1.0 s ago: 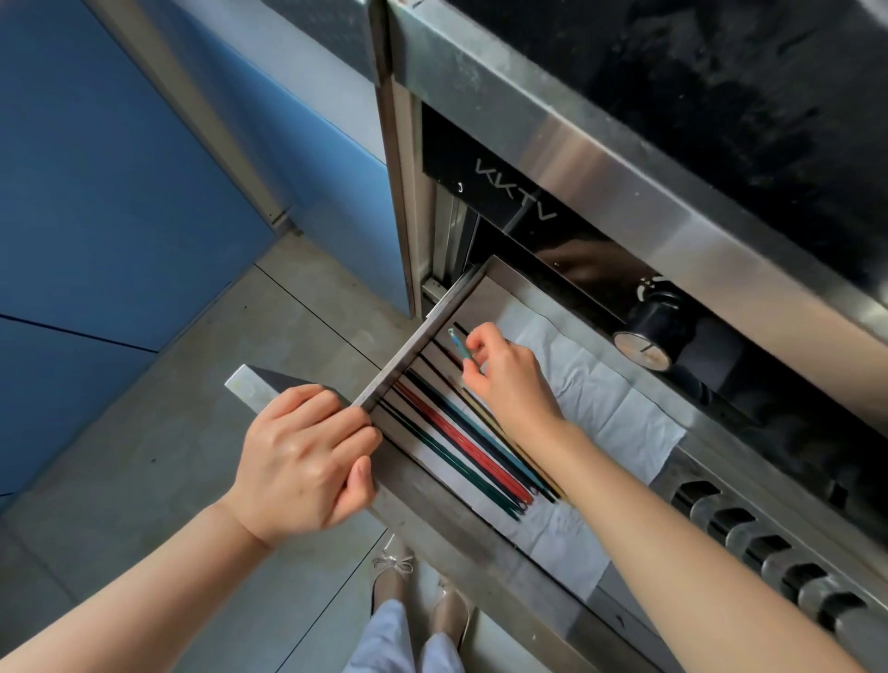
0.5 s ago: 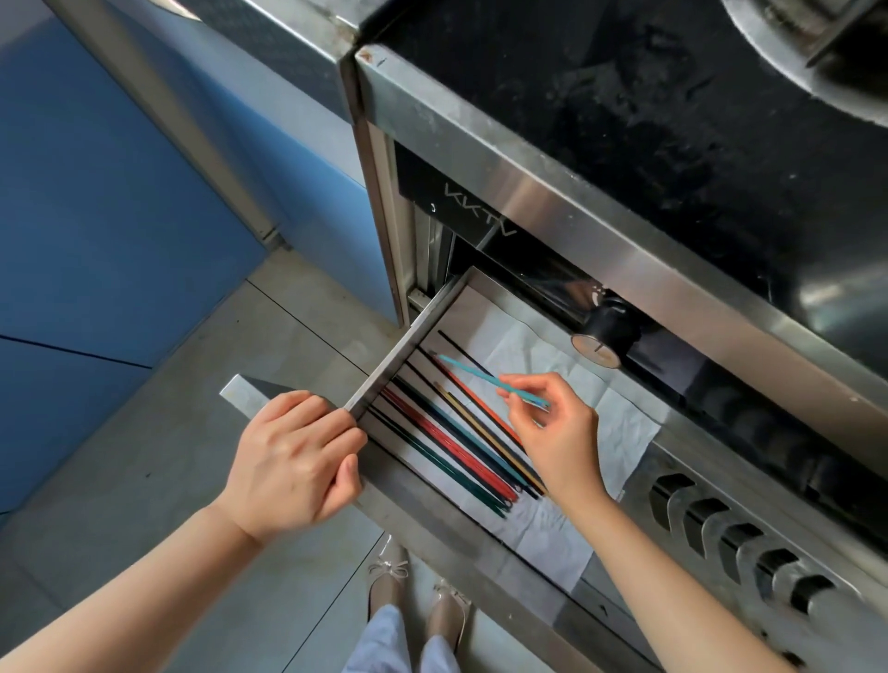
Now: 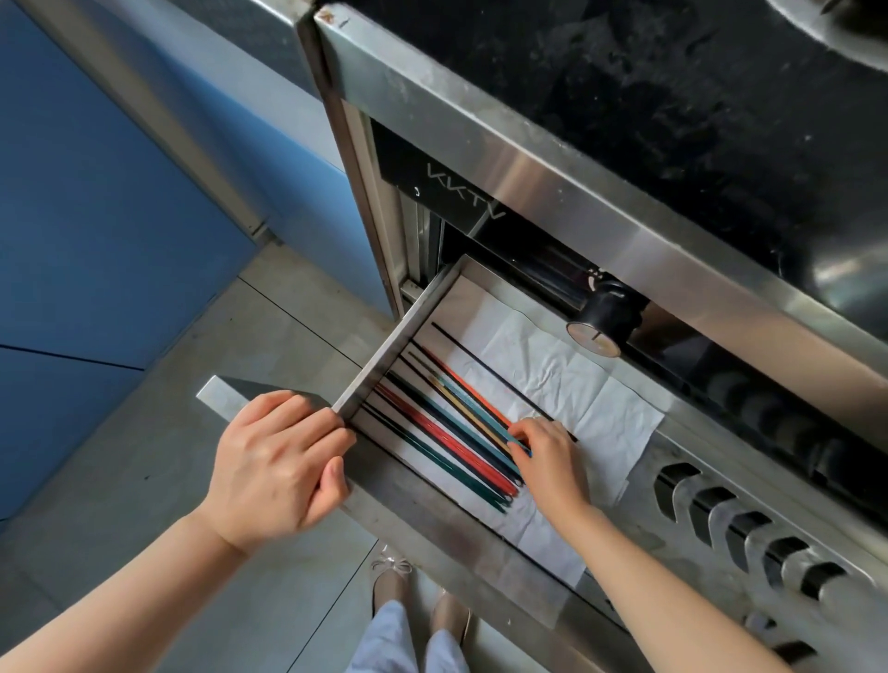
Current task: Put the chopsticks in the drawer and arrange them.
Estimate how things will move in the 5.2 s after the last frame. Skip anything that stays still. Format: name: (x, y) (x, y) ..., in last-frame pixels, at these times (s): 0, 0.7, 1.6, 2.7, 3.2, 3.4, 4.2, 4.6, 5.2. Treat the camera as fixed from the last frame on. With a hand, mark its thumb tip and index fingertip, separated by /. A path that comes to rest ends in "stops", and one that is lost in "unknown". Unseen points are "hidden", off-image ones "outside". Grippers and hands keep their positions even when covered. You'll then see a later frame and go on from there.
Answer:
black chopstick: (502, 380) (502, 380) (502, 380) (502, 380) (500, 379) (499, 378) (484, 386) (481, 387) (489, 393)
gold and black chopstick: (465, 412) (481, 423) (469, 413) (447, 392) stops
right hand: (513, 444)/(512, 435) (570, 490)/(563, 489) (550, 465)/(545, 451) (546, 499)/(545, 491) (571, 430)/(571, 421) (559, 419)/(560, 409) (553, 431)/(547, 427) (520, 436)/(515, 413) (476, 432)/(452, 403)

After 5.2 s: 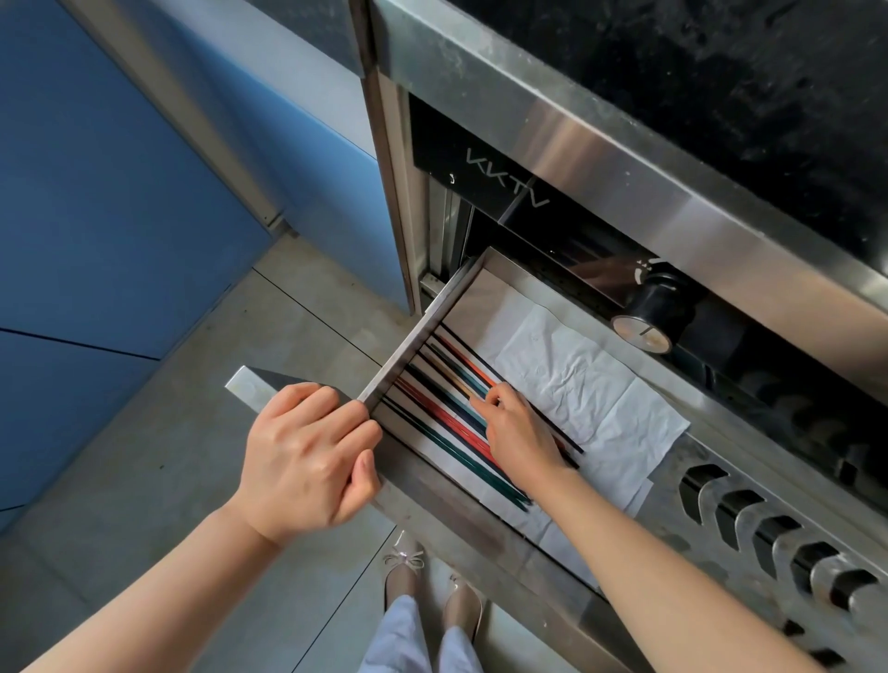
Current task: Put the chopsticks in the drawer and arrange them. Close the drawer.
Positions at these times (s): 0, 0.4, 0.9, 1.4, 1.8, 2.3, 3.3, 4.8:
stainless steel drawer: (631, 513) (631, 513) (631, 513) (631, 513) (631, 513) (675, 521) (658, 528) (689, 447)
left hand: (367, 424)/(350, 436) (365, 426)/(351, 437) (365, 424)/(351, 435) (372, 431)/(353, 446) (396, 505)/(370, 513) outside/(513, 596) (473, 576)/(483, 580) (575, 360)/(594, 370)
right hand: (497, 428)/(473, 398) (492, 435)/(457, 398) (476, 434)/(448, 394) (506, 453)/(480, 416) (606, 556)/(576, 519) outside/(593, 655) outside (775, 525)/(756, 486)

